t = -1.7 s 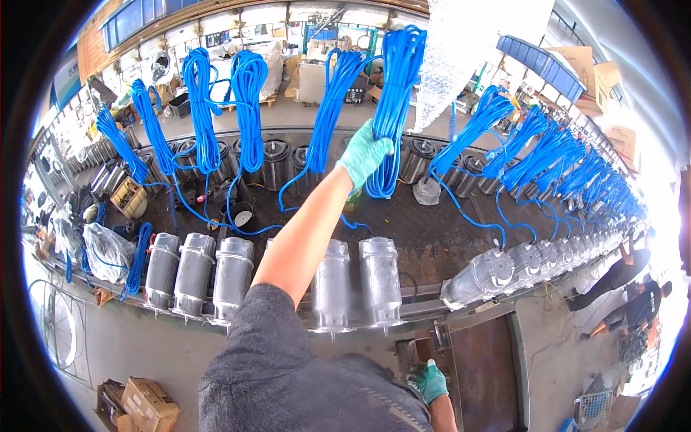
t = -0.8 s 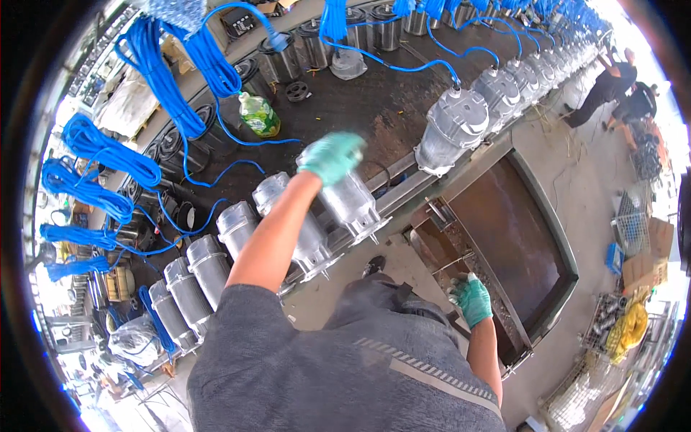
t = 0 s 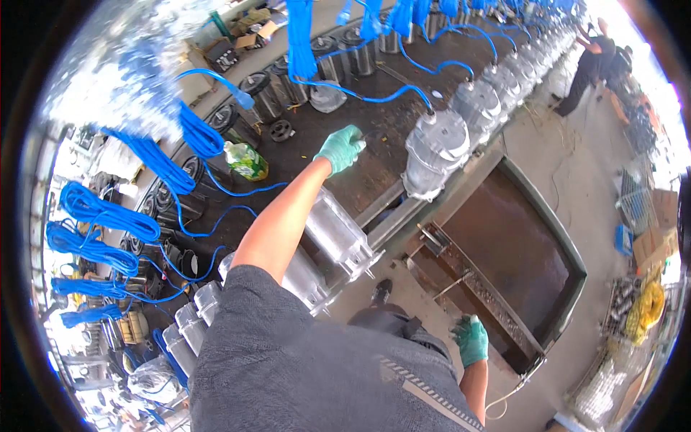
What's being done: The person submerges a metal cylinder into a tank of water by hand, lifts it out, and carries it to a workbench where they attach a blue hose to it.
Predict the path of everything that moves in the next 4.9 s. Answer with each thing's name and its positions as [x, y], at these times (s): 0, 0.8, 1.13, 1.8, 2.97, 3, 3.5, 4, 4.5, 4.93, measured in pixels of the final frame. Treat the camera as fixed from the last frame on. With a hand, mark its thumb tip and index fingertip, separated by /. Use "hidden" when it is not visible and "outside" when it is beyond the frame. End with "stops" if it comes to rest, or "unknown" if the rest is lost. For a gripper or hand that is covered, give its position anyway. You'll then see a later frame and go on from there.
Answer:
silver metal pump cylinder: [434, 153] [434, 153] [434, 153] [454, 214] [464, 295] [466, 296] [472, 301] [476, 302] [464, 298] [459, 293]
coiled blue cable: [301, 41] [301, 41] [301, 41] [301, 41] [301, 41] [301, 41] [315, 20] [309, 26] [358, 149] [358, 149]
left hand: [362, 145]/[359, 143] [312, 143]/[313, 139] [421, 114]/[423, 114] [456, 144]/[442, 189] [429, 227]/[420, 238] [418, 202]/[409, 214] [339, 54]/[318, 48] [339, 60]/[329, 49] [453, 259]/[453, 247] [448, 262]/[439, 258]
right hand: [475, 316]/[463, 317] [477, 319]/[468, 319] [480, 327]/[470, 327] [476, 320]/[465, 318] [512, 318]/[503, 312] [513, 318]/[503, 312] [514, 316]/[503, 310] [515, 318]/[505, 311] [512, 319]/[504, 314] [513, 320]/[504, 320]

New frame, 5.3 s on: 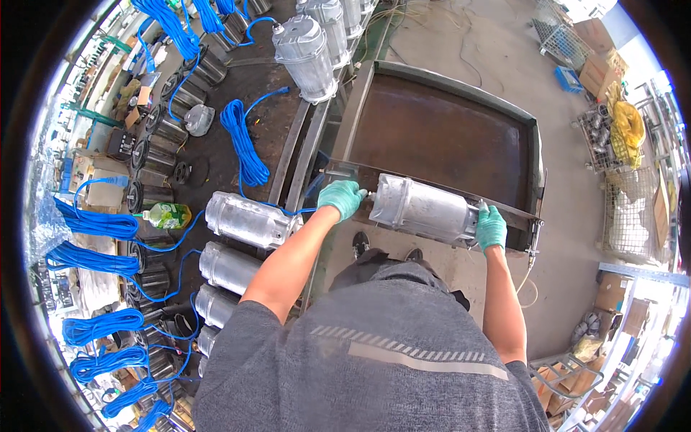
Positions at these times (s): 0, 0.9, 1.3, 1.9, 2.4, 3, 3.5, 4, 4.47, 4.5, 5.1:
left hand: [364, 191]/[353, 194] [377, 207]/[366, 197] [374, 205]/[365, 199] [381, 208]/[371, 202] [385, 208]/[376, 202] [386, 212]/[374, 204] [387, 212]/[374, 204] [385, 213]/[372, 205] [386, 211]/[374, 203] stops
right hand: [484, 203]/[485, 212] [523, 256]/[532, 260] [518, 252]/[526, 253] [505, 243]/[506, 234] [487, 237]/[484, 225] [478, 231]/[487, 235] [480, 231]/[489, 232] [480, 228]/[479, 215] [476, 235]/[477, 223] stops

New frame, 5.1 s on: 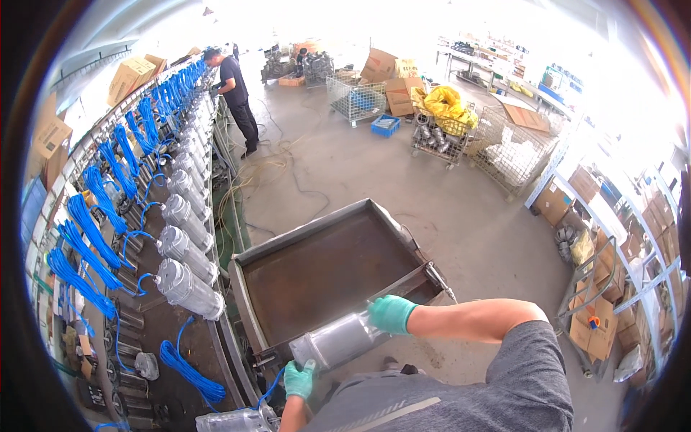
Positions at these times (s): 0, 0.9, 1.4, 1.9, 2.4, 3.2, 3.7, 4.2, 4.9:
air hose with metal nozzle: [441, 281] [441, 281] [441, 281] [441, 281] [441, 281] [441, 281] [432, 274] [394, 319] [390, 318]
right hand: [382, 327]/[376, 320] [369, 324]/[372, 317] [382, 328]/[375, 325] [383, 322]/[366, 318] [371, 324]/[379, 312] [409, 296]/[412, 287] [422, 267]/[431, 256] [385, 321]/[385, 314] [381, 322]/[383, 315]

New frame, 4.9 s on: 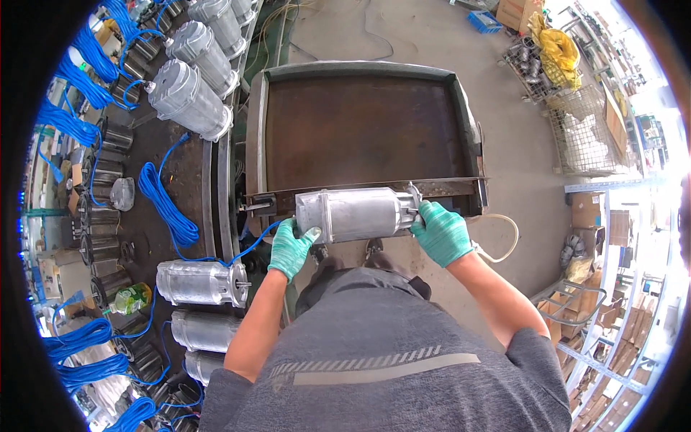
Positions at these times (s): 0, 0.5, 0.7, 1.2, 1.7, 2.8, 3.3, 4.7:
air hose with metal nozzle: [434, 224] [431, 220] [433, 226] [436, 228] [435, 229] [482, 190] [486, 200] [486, 200]
left hand: [318, 230]/[304, 222] [319, 232]/[304, 221] [320, 233]/[305, 221] [314, 226]/[304, 221] [310, 228]/[301, 221] [311, 227]/[298, 217] [249, 204]/[240, 197] [268, 213]/[272, 212]
right hand: [417, 219]/[423, 212] [420, 218]/[425, 215] [420, 224]/[426, 220] [414, 220]/[419, 212] [408, 221]/[415, 212] [479, 182]/[483, 181] [423, 234]/[423, 193] [412, 212]/[417, 194]

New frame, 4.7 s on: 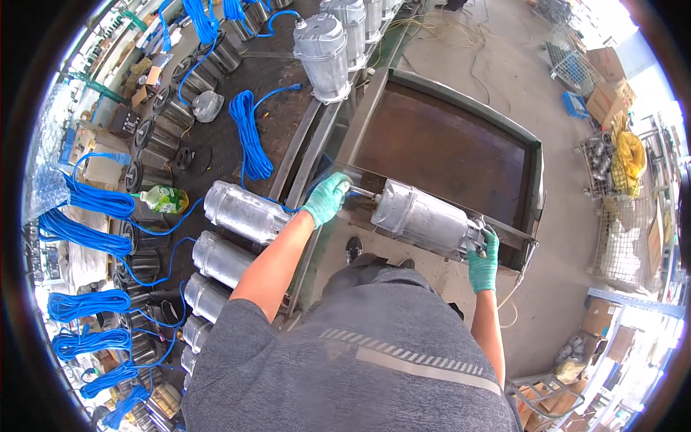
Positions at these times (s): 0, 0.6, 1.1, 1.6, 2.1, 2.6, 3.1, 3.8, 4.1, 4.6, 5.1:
left hand: [348, 187]/[351, 188] [357, 192]/[360, 199] [364, 188]/[363, 198] [361, 202]/[366, 189] [365, 200]/[369, 187] [367, 198]/[370, 190] [366, 200]/[362, 197] [365, 203]/[354, 191] [366, 181]/[361, 201] [359, 209]/[353, 195] [362, 195]/[352, 194]

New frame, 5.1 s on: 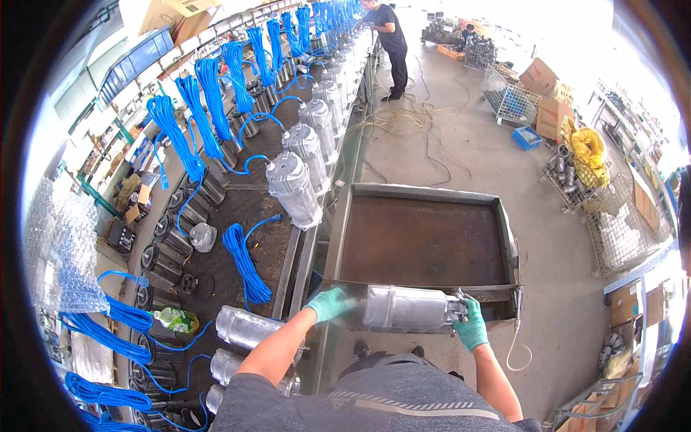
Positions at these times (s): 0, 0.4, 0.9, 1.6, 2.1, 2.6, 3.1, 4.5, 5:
air hose with metal nozzle: [518, 303] [518, 303] [518, 303] [512, 306] [443, 310] [357, 314] [330, 321] stops
left hand: [352, 302]/[344, 303] [349, 299]/[352, 305] [348, 301]/[349, 294] [332, 307]/[327, 295] [436, 316]/[423, 286] [332, 289]/[339, 288] [328, 292]/[333, 298] [335, 296]/[337, 302] [334, 296]/[337, 302]
right hand: [452, 318]/[460, 300] [452, 319]/[461, 301] [451, 319]/[463, 296] [508, 307]/[506, 310] [443, 330]/[446, 323] [444, 330]/[446, 314] [453, 318]/[462, 294] [455, 318]/[455, 303] [453, 317]/[454, 303]

